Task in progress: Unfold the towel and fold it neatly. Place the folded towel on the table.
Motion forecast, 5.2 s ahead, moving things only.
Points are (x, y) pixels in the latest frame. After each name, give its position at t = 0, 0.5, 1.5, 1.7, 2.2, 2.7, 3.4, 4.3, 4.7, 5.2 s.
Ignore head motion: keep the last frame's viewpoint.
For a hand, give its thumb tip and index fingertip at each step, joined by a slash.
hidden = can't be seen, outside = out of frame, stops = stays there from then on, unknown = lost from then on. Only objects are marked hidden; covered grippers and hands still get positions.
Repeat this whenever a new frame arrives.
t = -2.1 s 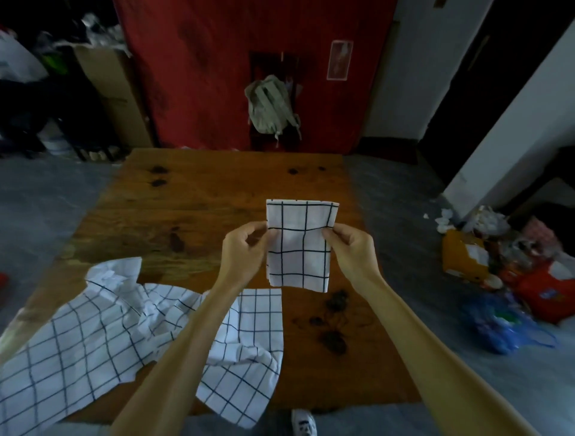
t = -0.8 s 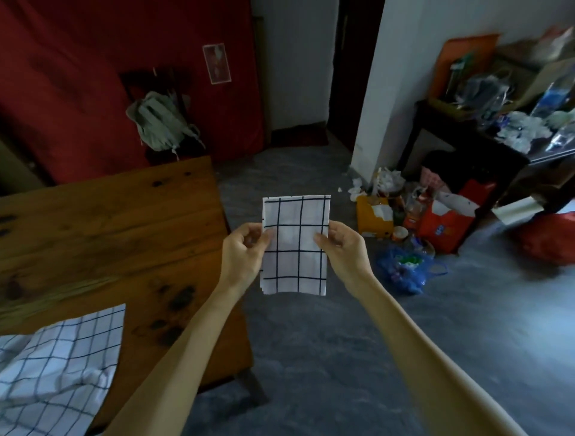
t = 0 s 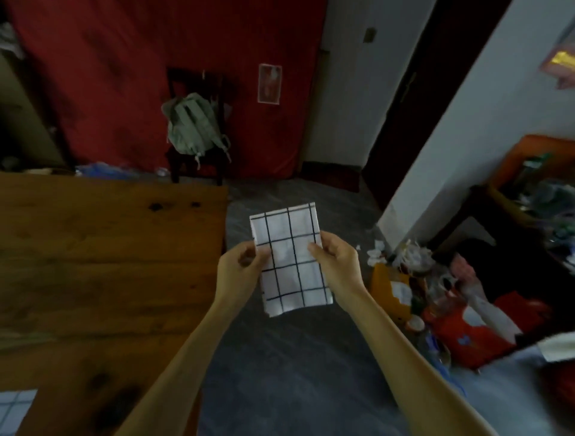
small folded white checked towel: (291, 259) (278, 187) (250, 108) (226, 101) (174, 111) (159, 138) (157, 197) stops
left hand: (267, 248)/(268, 255) (263, 176)/(262, 182) (238, 99)/(239, 99) (215, 92)/(214, 89) (171, 99)/(166, 101) (161, 137)/(157, 131) (168, 197)/(170, 208) (219, 116)/(221, 128) (314, 36)/(319, 47) outside
right hand: (309, 242)/(307, 232) (291, 176)/(289, 170) (257, 96)/(254, 92) (233, 89)/(230, 84) (173, 98)/(167, 95) (146, 127)/(139, 128) (133, 193)/(132, 201) (190, 118)/(193, 126) (292, 35)/(297, 42) outside

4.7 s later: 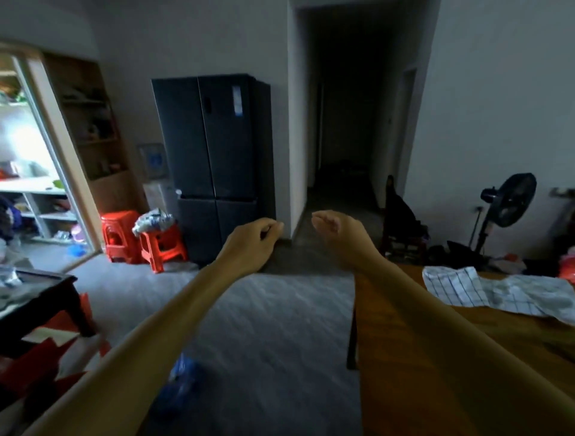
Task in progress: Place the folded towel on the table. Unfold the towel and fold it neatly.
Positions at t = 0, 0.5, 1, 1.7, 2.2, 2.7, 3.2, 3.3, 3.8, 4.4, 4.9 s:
left hand: (281, 224)/(280, 223) (228, 157)/(229, 151) (240, 133)/(244, 135) (243, 133)/(246, 133) (280, 136)/(281, 136) (327, 141)/(329, 140) (376, 149)/(380, 150) (388, 154)/(392, 155) (438, 185)/(444, 190) (485, 213)/(491, 220) (507, 235)/(513, 243)
right hand: (315, 218)/(312, 215) (259, 162)/(260, 155) (265, 130)/(268, 124) (256, 135)/(259, 132) (293, 139)/(297, 136) (338, 141)/(342, 139) (386, 152)/(391, 152) (396, 157)/(401, 156) (438, 186)/(448, 191) (478, 220)/(486, 225) (493, 236)/(498, 244)

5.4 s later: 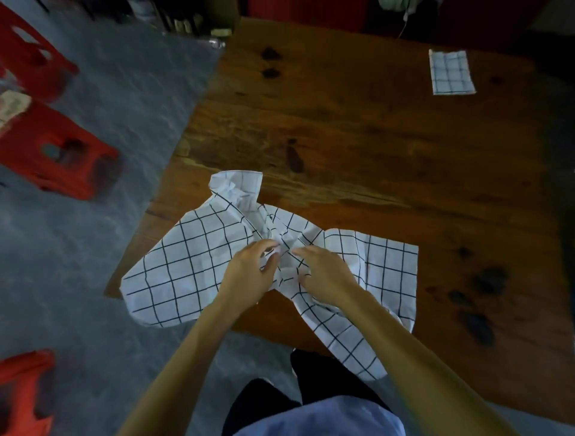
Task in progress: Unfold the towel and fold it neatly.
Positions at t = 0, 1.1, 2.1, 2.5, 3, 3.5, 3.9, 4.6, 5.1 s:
white checked towel: (359, 288) (353, 214) (505, 184) (521, 142) (480, 87) (523, 80) (471, 183) (414, 307) (428, 268)
left hand: (278, 254)/(279, 243) (367, 147)/(381, 144) outside outside outside (447, 35)/(470, 25) (370, 209)/(393, 207) (348, 339)/(338, 339) (387, 224)/(378, 219)
right hand: (297, 272)/(292, 246) (402, 207)/(447, 102) outside outside outside outside (519, 246)/(511, 226) (448, 360)/(462, 371) (462, 258)/(484, 258)

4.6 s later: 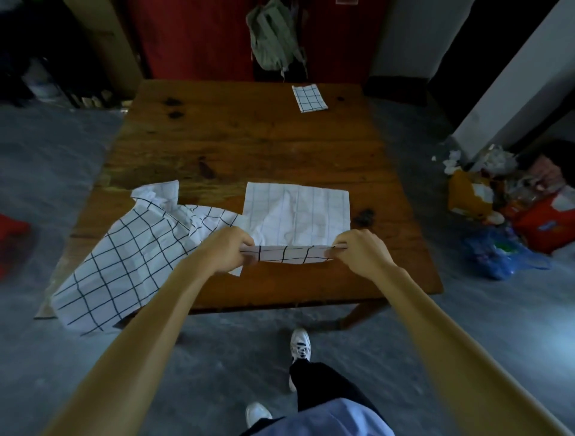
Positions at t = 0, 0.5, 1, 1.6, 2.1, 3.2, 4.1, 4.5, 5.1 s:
white checked towel: (296, 225) (308, 210) (302, 217) (297, 215) (298, 217) (298, 215) (300, 221) stops
left hand: (257, 260)/(249, 262) (272, 184)/(264, 182) (265, 189)/(256, 165) (255, 229)/(257, 210) (244, 253)/(250, 240) (251, 241)/(253, 239) (286, 229)/(278, 213) stops
right hand: (324, 251)/(336, 256) (326, 195)/(342, 194) (311, 198)/(318, 192) (291, 231)/(296, 214) (299, 250)/(296, 227) (306, 249)/(303, 223) (312, 228)/(323, 213) (312, 230)/(323, 215) (296, 227)/(299, 212)

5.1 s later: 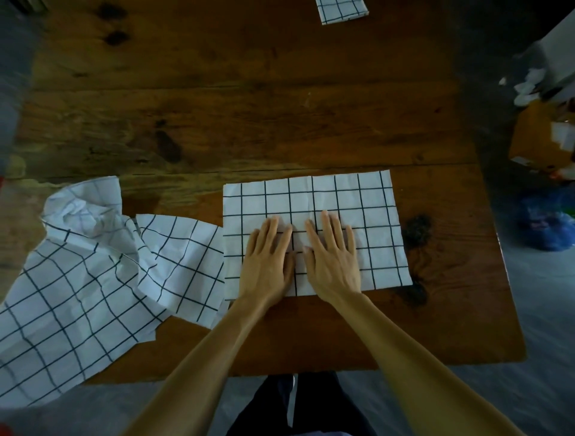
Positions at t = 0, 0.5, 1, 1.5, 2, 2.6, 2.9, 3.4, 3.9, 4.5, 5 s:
white checked towel: (314, 234) (314, 234) (314, 234) (314, 234) (314, 234) (314, 234) (314, 234) (314, 234) (312, 233) (315, 230) (315, 249)
left hand: (292, 252)/(285, 226) (285, 253)/(270, 224) (285, 253)/(274, 224) (331, 247)/(322, 222) (264, 254)/(252, 228) (279, 241)/(271, 216) (281, 243)/(273, 216) (291, 293)/(278, 271) (283, 289)/(283, 281) (275, 276)/(287, 261) (298, 257)/(291, 269)
right hand: (306, 247)/(312, 220) (337, 248)/(348, 219) (338, 248)/(348, 219) (339, 251)/(348, 221) (338, 248)/(348, 219) (348, 241)/(351, 214) (354, 242)/(359, 214) (320, 273)/(322, 244) (309, 283)/(319, 245) (325, 273)/(318, 247) (371, 259)/(339, 222)

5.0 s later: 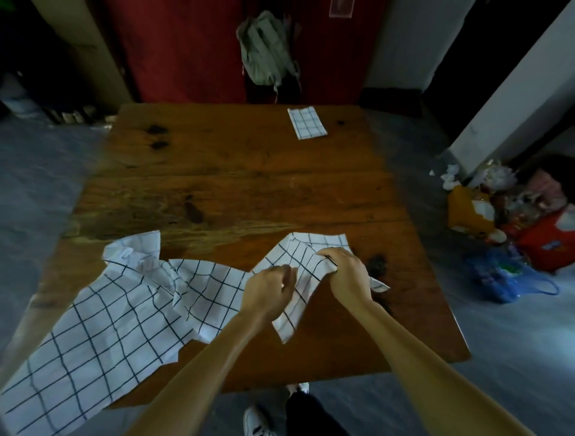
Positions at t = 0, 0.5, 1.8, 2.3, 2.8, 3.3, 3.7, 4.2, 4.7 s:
white checked towel: (305, 271) (319, 264) (341, 254) (354, 236) (332, 234) (327, 216) (335, 215) (334, 215) (328, 214)
left hand: (296, 268)/(291, 280) (279, 214)/(264, 204) (279, 209)/(280, 206) (349, 210)/(348, 212) (341, 204)/(343, 205) (316, 172)/(321, 174) (318, 172)/(323, 174) (311, 172)/(320, 169) (312, 171)/(316, 164)
right hand: (343, 272)/(320, 249) (340, 228)/(331, 221) (374, 214)/(364, 203) (377, 204)/(355, 189) (364, 188)/(357, 183) (376, 193)/(373, 183) (384, 180)/(385, 163) (387, 177)/(390, 161) (388, 177)/(382, 168)

